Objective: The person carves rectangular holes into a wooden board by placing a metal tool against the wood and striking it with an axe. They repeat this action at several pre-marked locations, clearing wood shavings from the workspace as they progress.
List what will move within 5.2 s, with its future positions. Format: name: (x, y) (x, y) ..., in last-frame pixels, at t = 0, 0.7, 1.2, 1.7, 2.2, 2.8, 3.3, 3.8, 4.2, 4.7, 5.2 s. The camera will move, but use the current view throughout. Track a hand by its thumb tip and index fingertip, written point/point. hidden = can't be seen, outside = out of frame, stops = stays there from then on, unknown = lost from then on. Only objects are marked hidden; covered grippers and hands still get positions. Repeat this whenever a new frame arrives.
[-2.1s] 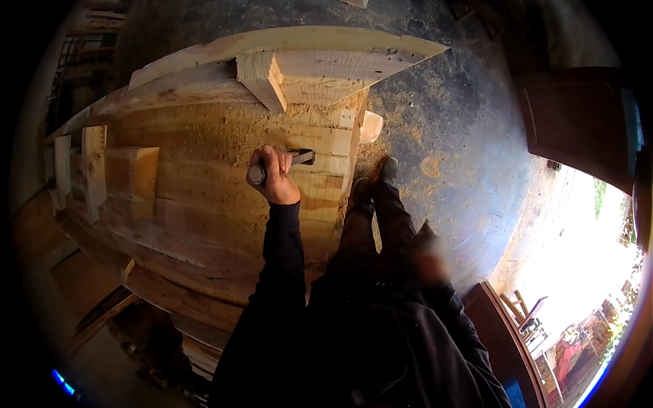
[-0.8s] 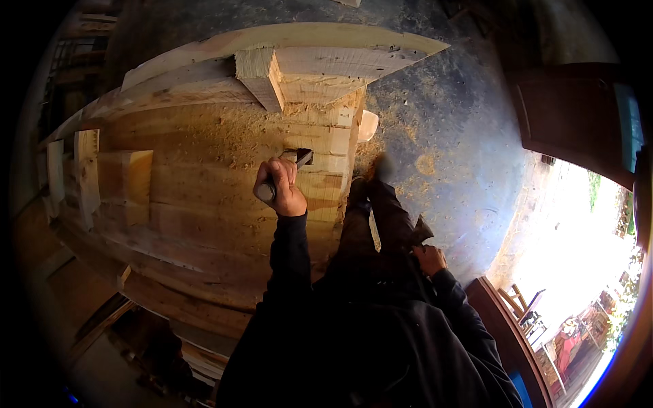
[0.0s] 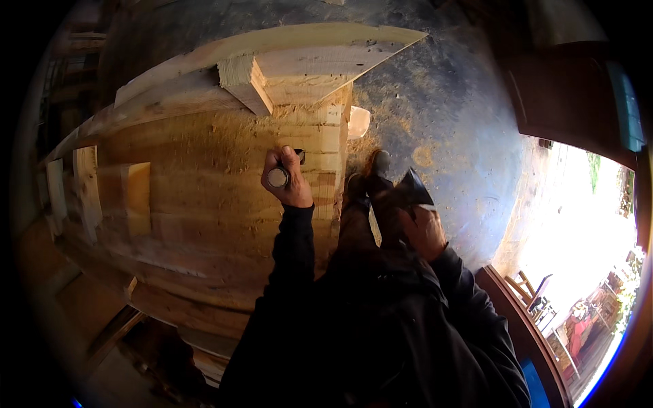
metal chisel with round handle: (283, 171) hidden hidden hidden (320, 164) (315, 168) (303, 165) (308, 165) (308, 167) (308, 169) (319, 161)
short-handled axe: (406, 198) (302, 149) (398, 190) (407, 181) (419, 198) (423, 206) (384, 169) (385, 177) (404, 178) (410, 180) (408, 183)
left hand: (284, 147)/(290, 164) (272, 138)/(289, 123) (339, 143)/(327, 163) (349, 142)/(333, 163) (353, 144)/(338, 164) (344, 147)/(330, 169) (324, 140)/(317, 164) (344, 142)/(330, 162) (343, 142)/(331, 162) (346, 146)/(325, 163) (354, 149)/(336, 165)
right hand: (400, 217)/(408, 218) (314, 188)/(319, 160) (378, 203)/(376, 186) (384, 187)/(390, 196) (394, 199)/(394, 207) (397, 209)/(402, 217) (372, 183)/(378, 188) (368, 186)/(375, 201) (388, 187)/(389, 198) (390, 190)/(392, 186) (397, 193)/(401, 197)

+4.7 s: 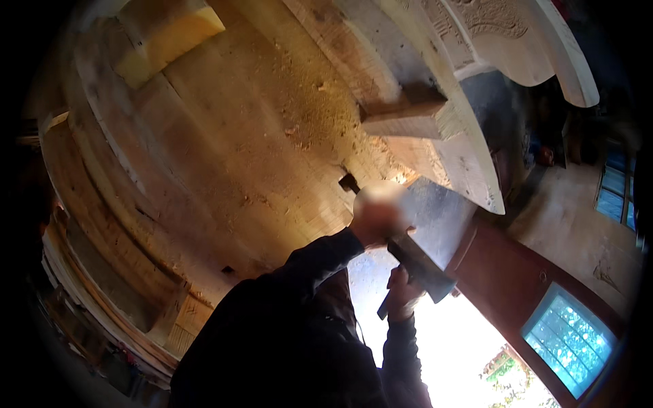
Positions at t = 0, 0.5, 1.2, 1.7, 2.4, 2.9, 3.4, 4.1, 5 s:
metal chisel with round handle: (371, 210) (375, 208) (374, 207) (370, 202) (378, 204) (369, 197) (365, 201) (349, 173) (357, 201)
short-handled axe: (416, 271) (411, 271) (427, 304) (415, 253) (441, 285) (416, 245) (413, 259) (370, 284) (435, 286)
left hand: (419, 226)/(393, 221) (409, 226)/(386, 223) (407, 212)/(382, 215) (406, 209)/(384, 212) (410, 212)/(385, 213) (401, 200)/(378, 204) (392, 200)/(373, 208) (368, 161)/(351, 175) (376, 210)/(365, 206)
right hand: (399, 267)/(397, 264) (401, 272)/(395, 275) (412, 297)/(408, 294) (401, 260)/(398, 258) (409, 276)/(411, 274) (404, 240)/(401, 244) (400, 260)/(396, 258) (363, 291)/(362, 297) (416, 275)/(429, 260)

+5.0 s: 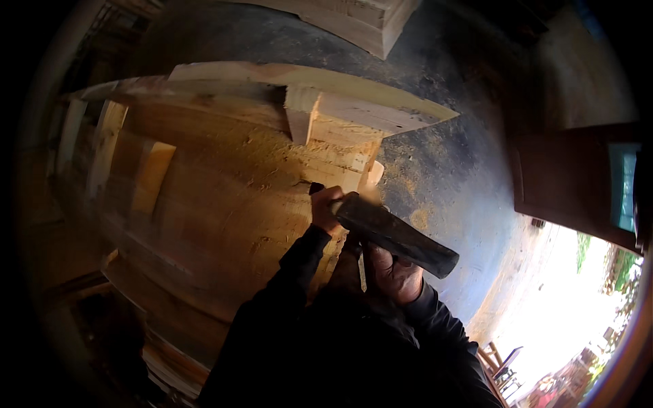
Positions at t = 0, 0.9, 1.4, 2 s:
metal chisel with round handle: (329, 202) (288, 199) (335, 210) (324, 209)
short-handled axe: (393, 238) (384, 250) (405, 245) (401, 244)
left hand: (350, 199)/(339, 202) (300, 185)/(298, 199) (371, 201)/(355, 207) (349, 192)/(334, 208)
right hand: (358, 238)/(363, 217) (376, 262)/(380, 259) (396, 252)/(397, 264) (391, 251)/(386, 252)

